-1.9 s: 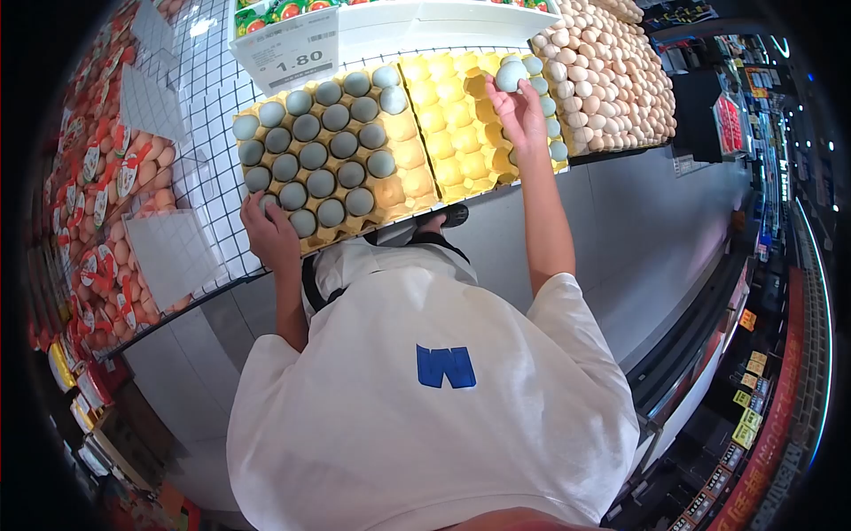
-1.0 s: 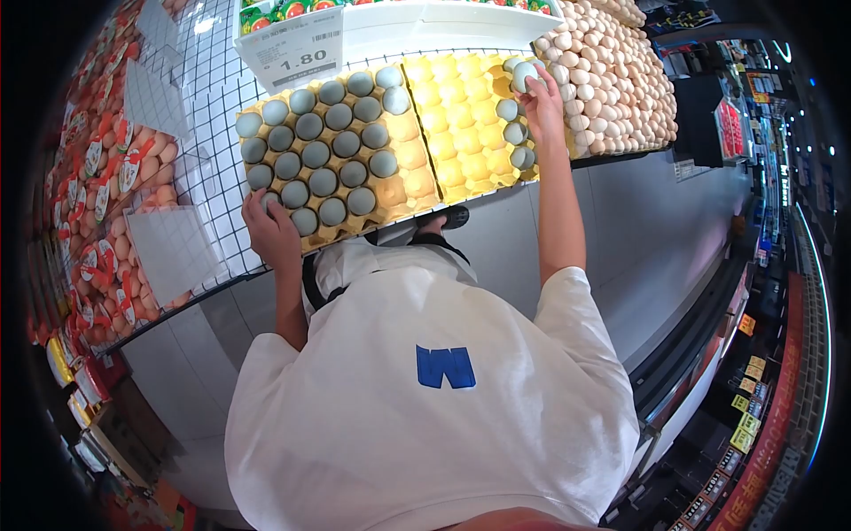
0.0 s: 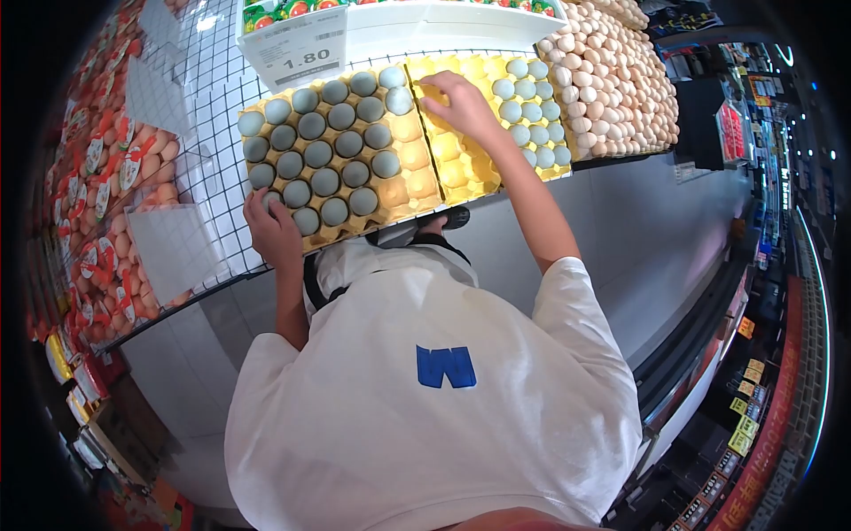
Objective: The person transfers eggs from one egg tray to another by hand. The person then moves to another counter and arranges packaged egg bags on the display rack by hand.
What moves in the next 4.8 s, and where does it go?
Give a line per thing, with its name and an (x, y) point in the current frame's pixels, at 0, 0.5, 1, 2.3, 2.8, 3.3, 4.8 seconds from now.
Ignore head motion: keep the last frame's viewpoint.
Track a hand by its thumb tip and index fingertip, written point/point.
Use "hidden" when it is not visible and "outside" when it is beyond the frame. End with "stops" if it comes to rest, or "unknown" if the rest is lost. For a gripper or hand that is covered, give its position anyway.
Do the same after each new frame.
pale blue egg: (399, 101) (397, 100) (475, 61) (497, 67) stops
pale blue egg: (391, 78) (391, 78) (391, 78) (391, 78) (406, 60) (473, 51) (473, 68)
right hand: (425, 98)/(427, 82) (392, 109)/(403, 87) (487, 63)/(478, 56) (410, 85)/(406, 70) (408, 73)/(410, 42) (477, 54)/(471, 43) (373, 88)/(367, 73)

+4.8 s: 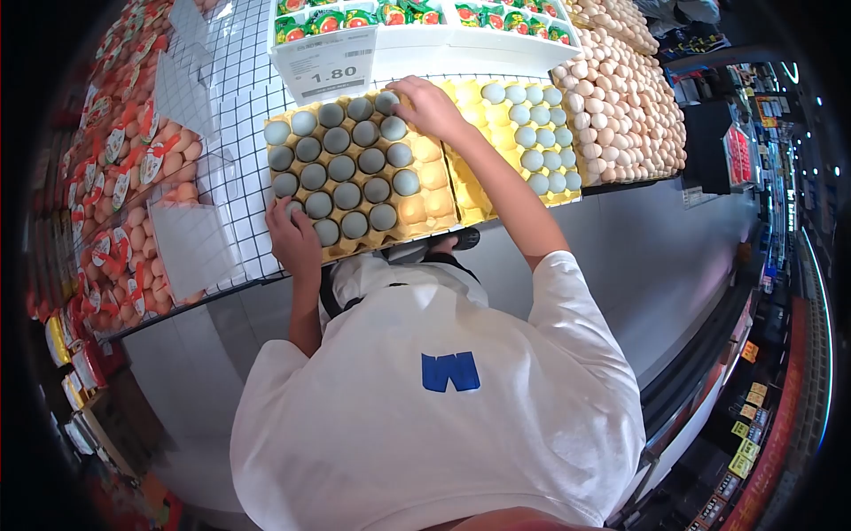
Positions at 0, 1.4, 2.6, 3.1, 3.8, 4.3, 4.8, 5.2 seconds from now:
pale blue egg: (387, 102) (508, 111) (500, 116) stops
pale blue egg: (392, 127) (392, 127) (419, 109) (520, 122) (506, 140) stops
pale blue egg: (399, 155) (399, 155) (399, 155) (399, 155) (399, 155) (400, 155) (490, 123) (531, 152)
right hand: (398, 107)/(392, 93) (500, 114)/(509, 97) (431, 106)/(424, 91) (525, 123)/(527, 111) (455, 155)/(456, 141) (409, 161)/(393, 146) (503, 129)/(495, 110) (528, 157)/(539, 137)

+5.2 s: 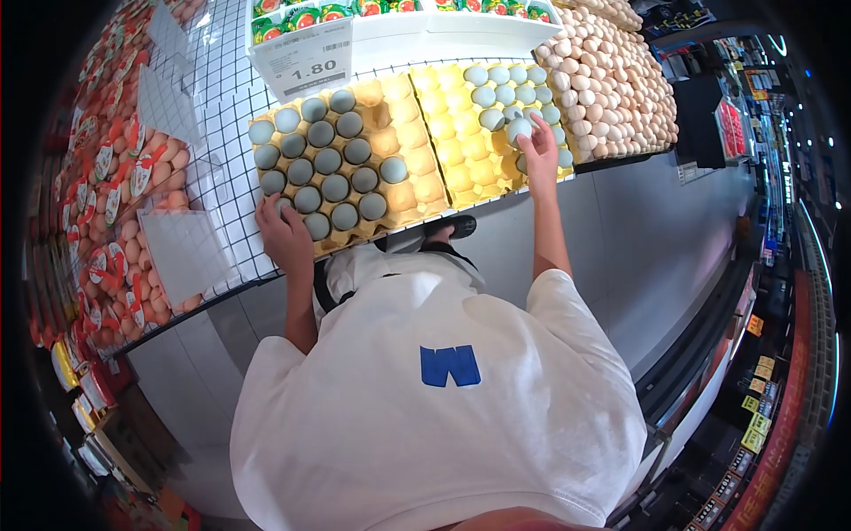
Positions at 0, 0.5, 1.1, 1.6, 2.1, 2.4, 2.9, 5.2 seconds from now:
pale blue egg: (519, 130) (497, 141) stops
pale blue egg: (392, 170) (392, 170) (391, 173) (471, 145) (514, 164) (506, 167) stops
pale blue egg: (372, 206) (372, 206) (372, 206) (372, 206) (372, 206) (372, 206) (372, 206) (508, 166)
right hand: (516, 136)/(526, 115) (494, 148)/(503, 133) (398, 181)/(389, 161) (476, 153)/(472, 124) (508, 174)/(525, 158) (504, 175)/(517, 162) (388, 217)/(381, 197) (506, 170)/(515, 151)

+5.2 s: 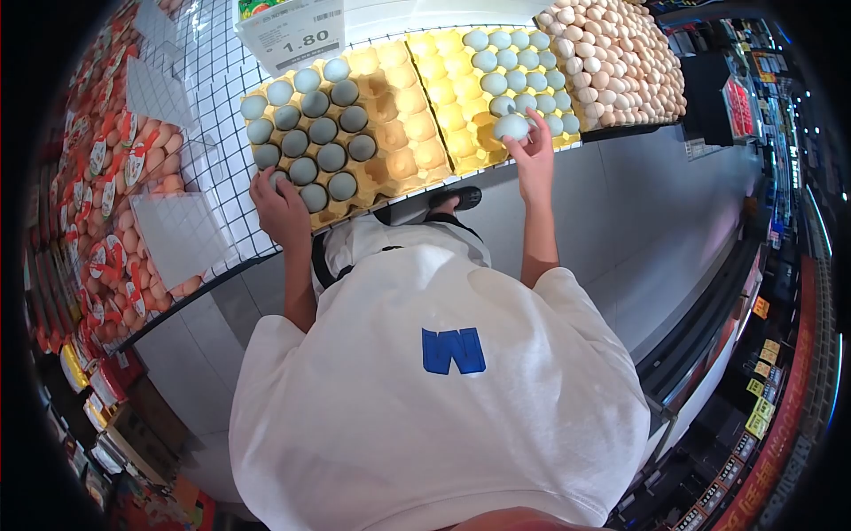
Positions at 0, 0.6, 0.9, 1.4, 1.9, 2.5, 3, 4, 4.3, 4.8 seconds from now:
pale blue egg: (512, 129) (485, 136) stops
pale blue egg: (362, 147) (362, 147) (362, 147) (391, 123) (473, 105) (496, 105) (481, 110) stops
pale blue egg: (352, 118) (352, 118) (352, 118) (352, 118) (352, 118) (352, 118) (352, 118) (348, 120) (411, 88) (511, 95)
right hand: (510, 134)/(519, 114) (485, 144)/(492, 128) (401, 156)/(397, 133) (400, 131)/(397, 106) (487, 112)/(474, 92) (509, 110)/(504, 90) (480, 120)/(484, 96) (360, 128)/(346, 115) (422, 93)/(424, 71) (517, 103)/(513, 85)

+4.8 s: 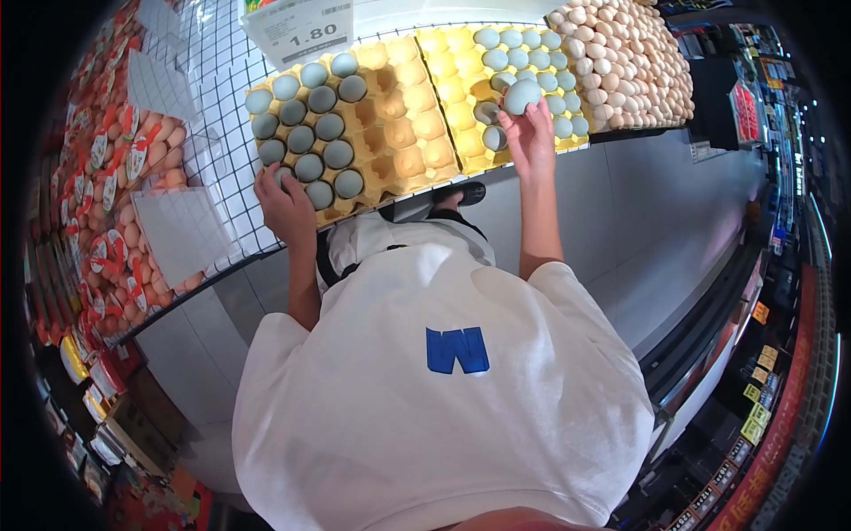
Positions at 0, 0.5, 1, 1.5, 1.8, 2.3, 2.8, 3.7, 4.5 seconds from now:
pale blue egg: (523, 97) (493, 87) (484, 86) (473, 84) (473, 84) (473, 84) (473, 84) (473, 84) (514, 81)
pale blue egg: (352, 88) (352, 88) (352, 88) (350, 88) (406, 66) (471, 78) (476, 72) (468, 61) (470, 61)
right hand: (529, 105)/(525, 86) (490, 98)/(500, 72) (460, 80)/(465, 64) (359, 94)/(351, 76) (415, 70)/(419, 54) (488, 82)/(476, 71) (491, 73)/(476, 61) (471, 78)/(479, 65) (529, 90)/(517, 71)

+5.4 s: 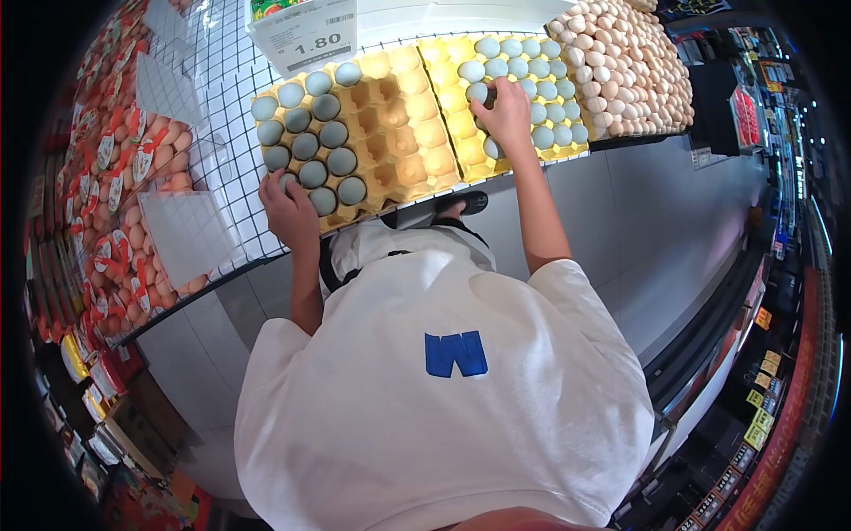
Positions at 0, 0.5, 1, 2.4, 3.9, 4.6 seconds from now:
pale blue egg: (486, 119) (486, 119) (525, 101) (486, 119) stops
pale blue egg: (471, 70) (471, 70) (471, 70) (471, 70) (471, 70) (488, 59)
right hand: (476, 101)/(490, 89) (482, 122)/(488, 107) (537, 110)/(527, 87) (497, 128)/(502, 113) (479, 94)/(487, 81) (496, 61)/(500, 54)

